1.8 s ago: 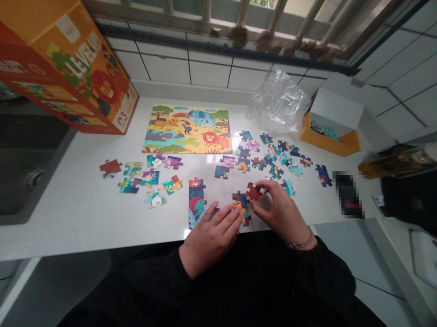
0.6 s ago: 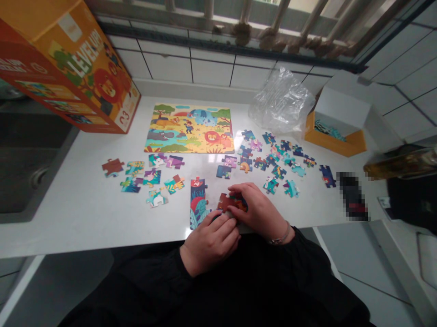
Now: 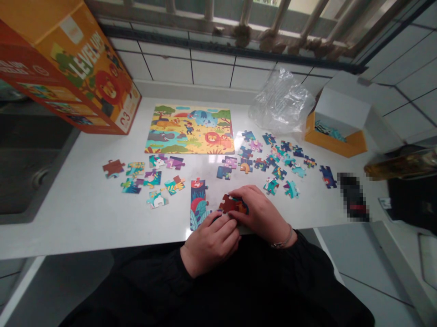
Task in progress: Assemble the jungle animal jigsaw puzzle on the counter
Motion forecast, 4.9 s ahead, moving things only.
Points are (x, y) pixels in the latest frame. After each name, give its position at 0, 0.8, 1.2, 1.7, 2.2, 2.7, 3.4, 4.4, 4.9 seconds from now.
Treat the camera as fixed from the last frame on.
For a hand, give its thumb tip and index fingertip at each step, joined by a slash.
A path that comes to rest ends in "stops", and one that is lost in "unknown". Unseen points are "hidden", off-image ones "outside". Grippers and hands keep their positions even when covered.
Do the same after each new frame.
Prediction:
brown puzzle piece: (229, 204) (276, 200) stops
joined puzzle pieces with orange animal: (241, 208) (241, 208) (241, 209) (241, 195) stops
left hand: (238, 237)/(237, 234) (221, 252)/(228, 250) (210, 231)/(215, 226) (208, 230)/(212, 227) (209, 230)/(213, 227) (209, 230)/(212, 227) stops
right hand: (233, 208)/(229, 198) (283, 202)/(282, 198) (247, 222)/(243, 215) (245, 206)/(243, 204) (244, 206)/(243, 203) (244, 206)/(244, 203) (275, 190)/(270, 183) unknown

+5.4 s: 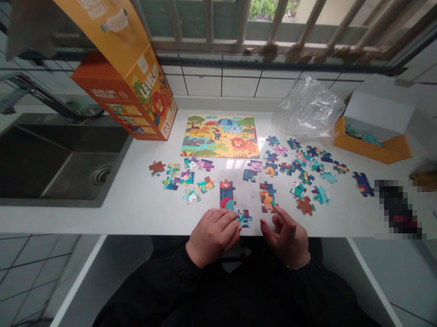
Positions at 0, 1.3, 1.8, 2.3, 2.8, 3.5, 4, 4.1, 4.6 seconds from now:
right hand: (263, 221)/(270, 211) (263, 219)/(264, 225) (263, 218)/(263, 224) (263, 218)/(263, 224) (264, 217)/(264, 225) (298, 204)/(308, 192) (296, 192)/(300, 182) (296, 191)/(299, 182) (296, 192)/(302, 179)

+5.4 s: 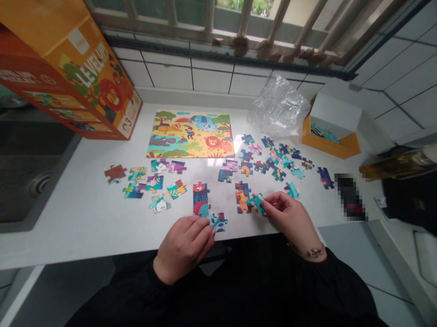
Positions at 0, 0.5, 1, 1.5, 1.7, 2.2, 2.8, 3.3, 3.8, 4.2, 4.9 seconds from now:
joined puzzle pieces with orange animal: (242, 197) (242, 197) (242, 197) (242, 197) (242, 198) (229, 195) (222, 197) (224, 199) (235, 201) (234, 202) (233, 198)
teal puzzle piece: (257, 203) (256, 204) (252, 204) (254, 205) (254, 206) (240, 201) (231, 204) (235, 203) (246, 204) stops
right hand: (260, 201)/(264, 204) (260, 205)/(264, 211) (259, 206)/(260, 206) (253, 211)/(252, 204) (252, 213)/(249, 205) (239, 211)/(234, 205) (230, 211)/(226, 209) (234, 214)/(228, 214) (246, 217)/(238, 215) (245, 219)/(236, 218) (242, 215)/(237, 213)

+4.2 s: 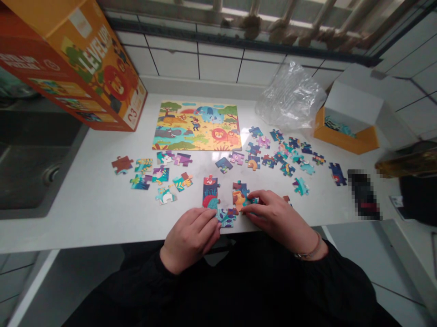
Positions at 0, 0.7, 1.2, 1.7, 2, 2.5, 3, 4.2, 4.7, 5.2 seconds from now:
left hand: (217, 226)/(220, 224) (217, 225)/(220, 225) (217, 225)/(220, 224) (218, 226)/(223, 222) (221, 227)/(227, 218) (221, 227)/(227, 217) (220, 227)/(227, 217) (220, 227)/(227, 217) (220, 229)/(226, 219) (220, 229)/(226, 220)
right hand: (251, 214)/(242, 212) (248, 209)/(242, 207) (247, 208)/(238, 206) (246, 208)/(239, 207) (245, 208)/(238, 206) (245, 208)/(239, 206) (249, 210)/(243, 208) (256, 211)/(250, 208) (307, 194)/(304, 193) (280, 203)/(285, 200)

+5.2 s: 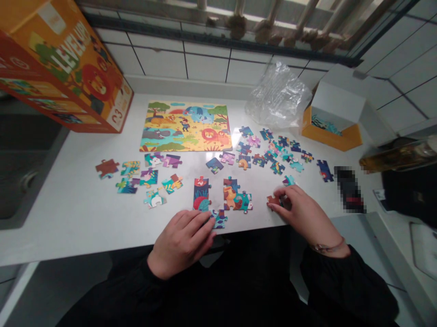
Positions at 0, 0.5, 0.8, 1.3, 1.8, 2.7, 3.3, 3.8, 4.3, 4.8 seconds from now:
brown puzzle piece: (274, 201) (260, 194) stops
brown puzzle piece: (107, 168) (107, 168) (107, 168) (106, 168) (145, 179) (217, 198) (218, 199) stops
left hand: (210, 232)/(217, 222) (206, 232)/(214, 223) (151, 196)/(155, 187) (112, 174)/(97, 166) unknown
right hand: (271, 202)/(275, 199) (263, 187)/(268, 194) (264, 187)/(268, 194) (264, 186)/(268, 194) (264, 187)/(268, 193) (264, 186)/(268, 193) (265, 186)/(268, 193) stops

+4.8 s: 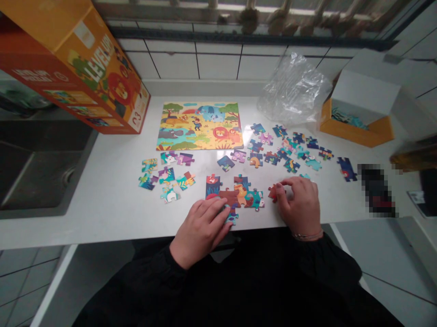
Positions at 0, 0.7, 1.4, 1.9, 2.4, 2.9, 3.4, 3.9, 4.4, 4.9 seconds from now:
brown puzzle piece: (274, 193) (276, 192) (276, 192) (277, 192) (277, 195) (284, 198) (281, 200) (253, 210) (254, 194) (248, 189)
left hand: (227, 224)/(233, 210) (235, 231)/(237, 204) (235, 230)/(233, 207) (236, 233)/(240, 204) (230, 228)/(238, 201) stops
right hand: (279, 187)/(281, 188) (243, 208)/(236, 202) (266, 201)/(264, 193) (282, 203)/(282, 187) (277, 202)/(277, 192) (281, 202)/(281, 196) (287, 199)/(286, 191) (259, 211)/(257, 203) (255, 202)/(252, 186) (251, 189)/(251, 191)

